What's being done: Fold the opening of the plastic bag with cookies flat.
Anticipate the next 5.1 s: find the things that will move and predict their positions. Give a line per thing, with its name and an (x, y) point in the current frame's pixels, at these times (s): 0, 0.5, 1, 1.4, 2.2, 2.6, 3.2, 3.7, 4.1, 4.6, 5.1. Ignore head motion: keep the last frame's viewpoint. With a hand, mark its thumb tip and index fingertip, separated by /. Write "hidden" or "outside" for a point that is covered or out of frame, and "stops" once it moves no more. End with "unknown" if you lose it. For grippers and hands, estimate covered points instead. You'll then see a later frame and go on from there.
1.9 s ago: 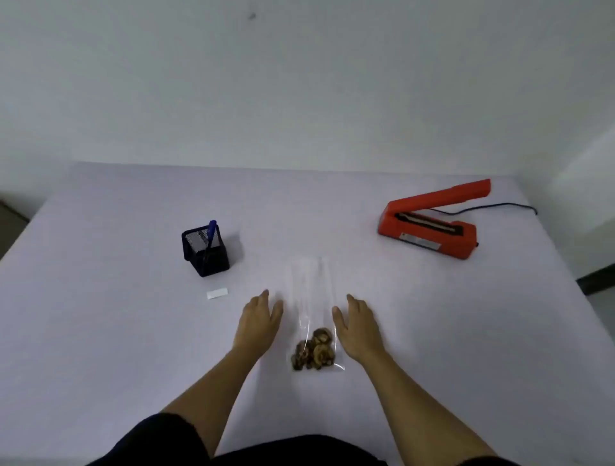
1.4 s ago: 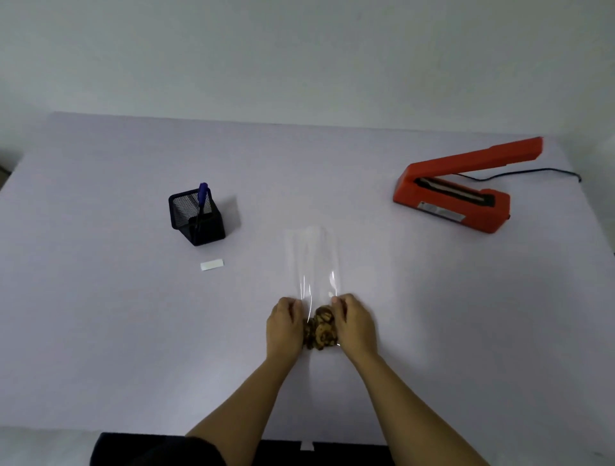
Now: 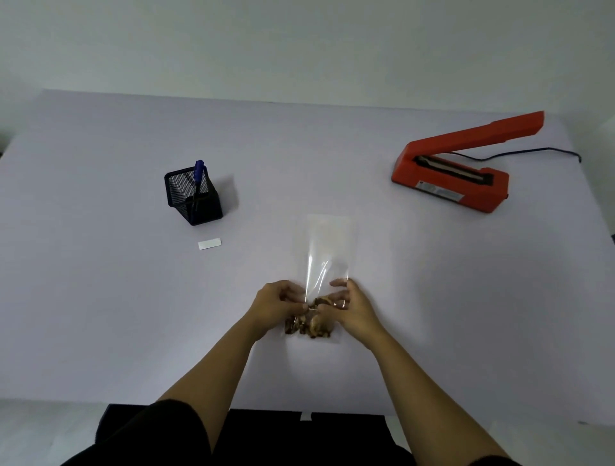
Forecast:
clear plastic bag with cookies: (320, 284) (318, 279) (316, 288) (319, 289) (316, 294) (315, 294) (315, 298) (314, 293) stops
left hand: (305, 310)/(304, 296) (303, 302)/(304, 297) (291, 306)/(305, 302) (295, 309)/(308, 306) (296, 312)/(313, 306) (294, 318)/(314, 301) (300, 302)/(311, 289) (298, 292)/(305, 284) (299, 293)/(299, 288) (302, 290)/(301, 290) (299, 291)/(308, 288)
right hand: (318, 307)/(328, 284) (324, 301)/(328, 297) (325, 303)/(328, 298) (329, 304)/(325, 295) (326, 311)/(317, 303) (326, 310)/(321, 299) (328, 307)/(323, 287) (333, 292)/(329, 282) (333, 291)/(326, 283) (316, 290)/(323, 282) (334, 284)/(326, 280)

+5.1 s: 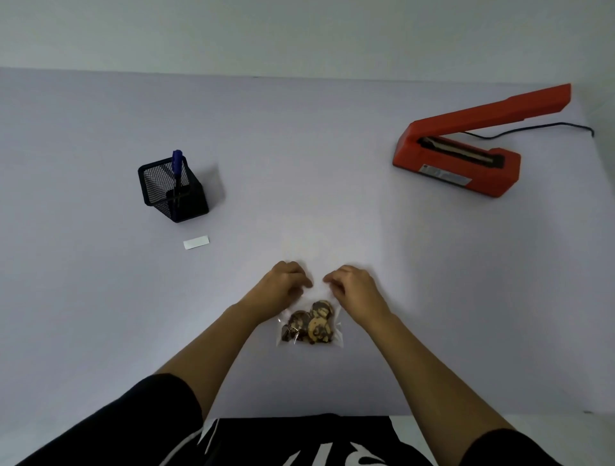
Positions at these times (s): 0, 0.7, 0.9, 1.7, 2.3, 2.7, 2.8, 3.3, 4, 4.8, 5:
left hand: (296, 290)/(306, 286) (298, 279)/(299, 240) (301, 280)/(299, 227) (294, 283)/(299, 276) (296, 283)/(303, 240) (297, 283)/(299, 223) (297, 283)/(297, 226) (292, 285)/(298, 286) (297, 283)/(303, 228) (303, 278)/(298, 211) (330, 241)/(320, 187)
right hand: (333, 282)/(325, 277) (327, 278)/(326, 239) (326, 278)/(327, 228) (332, 278)/(318, 268) (326, 280)/(318, 243) (326, 278)/(324, 221) (327, 278)/(327, 221) (330, 280)/(318, 276) (324, 278)/(320, 227) (323, 273)/(345, 213) (351, 234)/(377, 198)

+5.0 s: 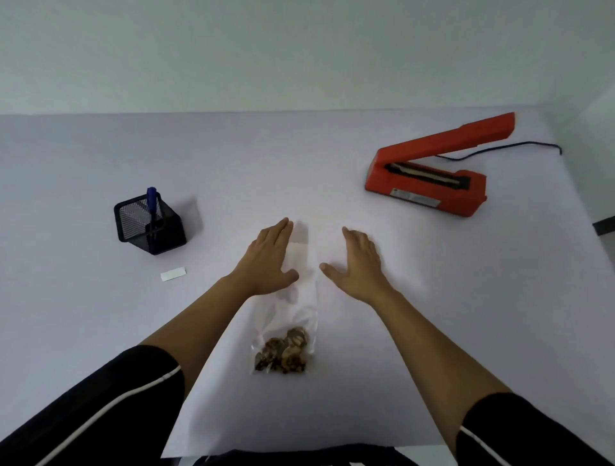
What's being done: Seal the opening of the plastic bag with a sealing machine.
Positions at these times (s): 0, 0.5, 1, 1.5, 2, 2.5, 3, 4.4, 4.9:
clear plastic bag with cookies: (288, 313) (288, 313) (288, 313) (288, 313) (288, 313) (288, 313) (285, 311) (402, 293) (400, 291)
red heat sealing machine: (426, 183) (426, 183) (428, 208) (431, 243) stops
left hand: (299, 269)/(288, 217) (394, 201)/(385, 169) (396, 211)/(389, 194) (404, 223)/(385, 193) (397, 204)/(380, 199) (276, 268)/(260, 261) (257, 291)/(263, 299) (391, 262)/(390, 272) (388, 263)/(388, 273)
right hand: (321, 262)/(346, 225) (453, 217)/(498, 196) (450, 243)/(474, 218) (451, 286)/(488, 260) (451, 294)/(489, 263) (344, 299)/(352, 283) (306, 290)/(309, 293) (447, 288)/(441, 289) (501, 246)/(489, 251)

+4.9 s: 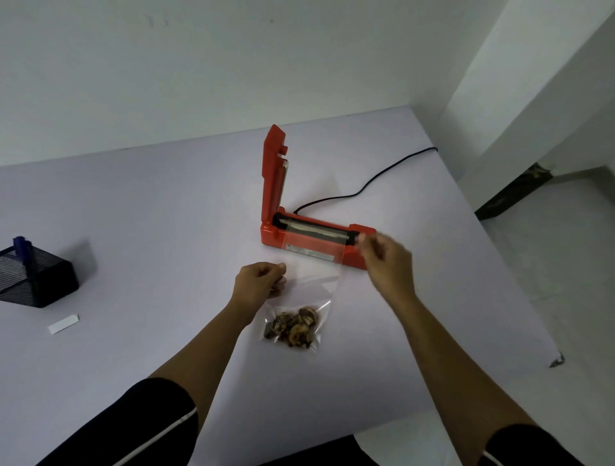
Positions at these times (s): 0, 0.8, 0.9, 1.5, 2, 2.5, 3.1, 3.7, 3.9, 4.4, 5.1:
red heat sealing machine: (316, 237) (317, 237) (318, 236) (316, 236) (313, 235) (310, 235) (310, 234) (311, 233) (311, 233) (315, 229) (311, 226)
left hand: (282, 265)/(284, 274) (283, 265)/(285, 275) (283, 265)/(285, 274) (283, 264)/(285, 274) (290, 273)/(292, 279) (298, 285)/(297, 290) (299, 284)/(297, 291) (299, 284)/(297, 290) stops
right hand: (362, 229)/(358, 236) (292, 167)/(281, 149) (309, 169)/(300, 160) (357, 228)/(354, 202) (349, 232)/(353, 206) (347, 233)/(352, 206) (347, 233)/(353, 207) (347, 233)/(352, 206) (347, 232)/(352, 205) (347, 224)/(346, 191) (244, 119)/(238, 110)

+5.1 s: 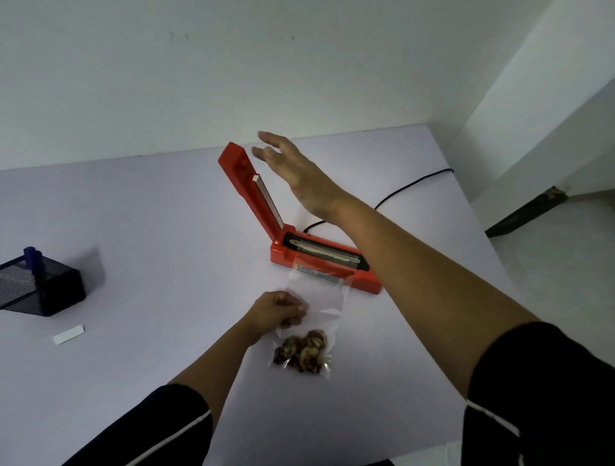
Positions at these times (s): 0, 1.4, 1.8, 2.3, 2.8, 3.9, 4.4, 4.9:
clear plastic bag with cookies: (311, 312) (328, 304) (329, 307) (337, 307) (295, 298) (204, 367) (205, 366) (158, 383)
left hand: (304, 310)/(302, 310) (308, 254)/(307, 257) (310, 255)/(308, 261) (317, 256)/(317, 261) (250, 262)/(253, 268) (182, 304)/(181, 318) (185, 299)/(173, 304) outside
right hand: (262, 149)/(256, 137) (360, 286)/(374, 241) (359, 285)/(375, 240) (360, 286)/(375, 241) (350, 281)/(378, 244) (232, 394)/(243, 386) (230, 390)/(249, 372) (133, 312)/(139, 310)

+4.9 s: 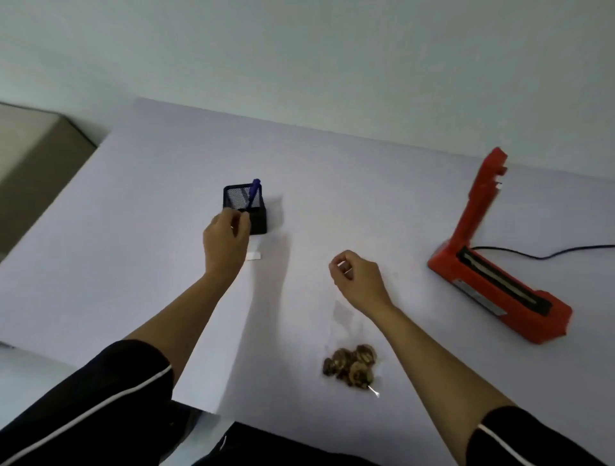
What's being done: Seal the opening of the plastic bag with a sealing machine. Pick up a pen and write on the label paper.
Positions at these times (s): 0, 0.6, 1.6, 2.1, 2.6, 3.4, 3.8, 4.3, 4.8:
blue marker pen: (252, 196) (248, 199) (257, 151) (299, 156) (279, 199) (284, 236) (283, 239) (277, 249) (276, 250)
small blue pen cap: hidden hidden (245, 185) (283, 199) (263, 234) hidden hidden (183, 267) (183, 267)
left hand: (236, 211)/(237, 220) (224, 195)/(225, 212) (237, 186)/(242, 187) (271, 198)/(276, 207) (248, 229)/(248, 251) (181, 270)/(181, 271) (195, 261)/(193, 256) (244, 257)/(243, 246) (247, 256)/(248, 253)
right hand: (327, 261)/(328, 261) (251, 182)/(255, 180) (276, 107)/(274, 117) (301, 123)/(292, 161) (286, 169)/(273, 198) (260, 221)/(268, 234) (258, 221)/(259, 231) (257, 231)/(256, 246) (254, 233)/(255, 247)

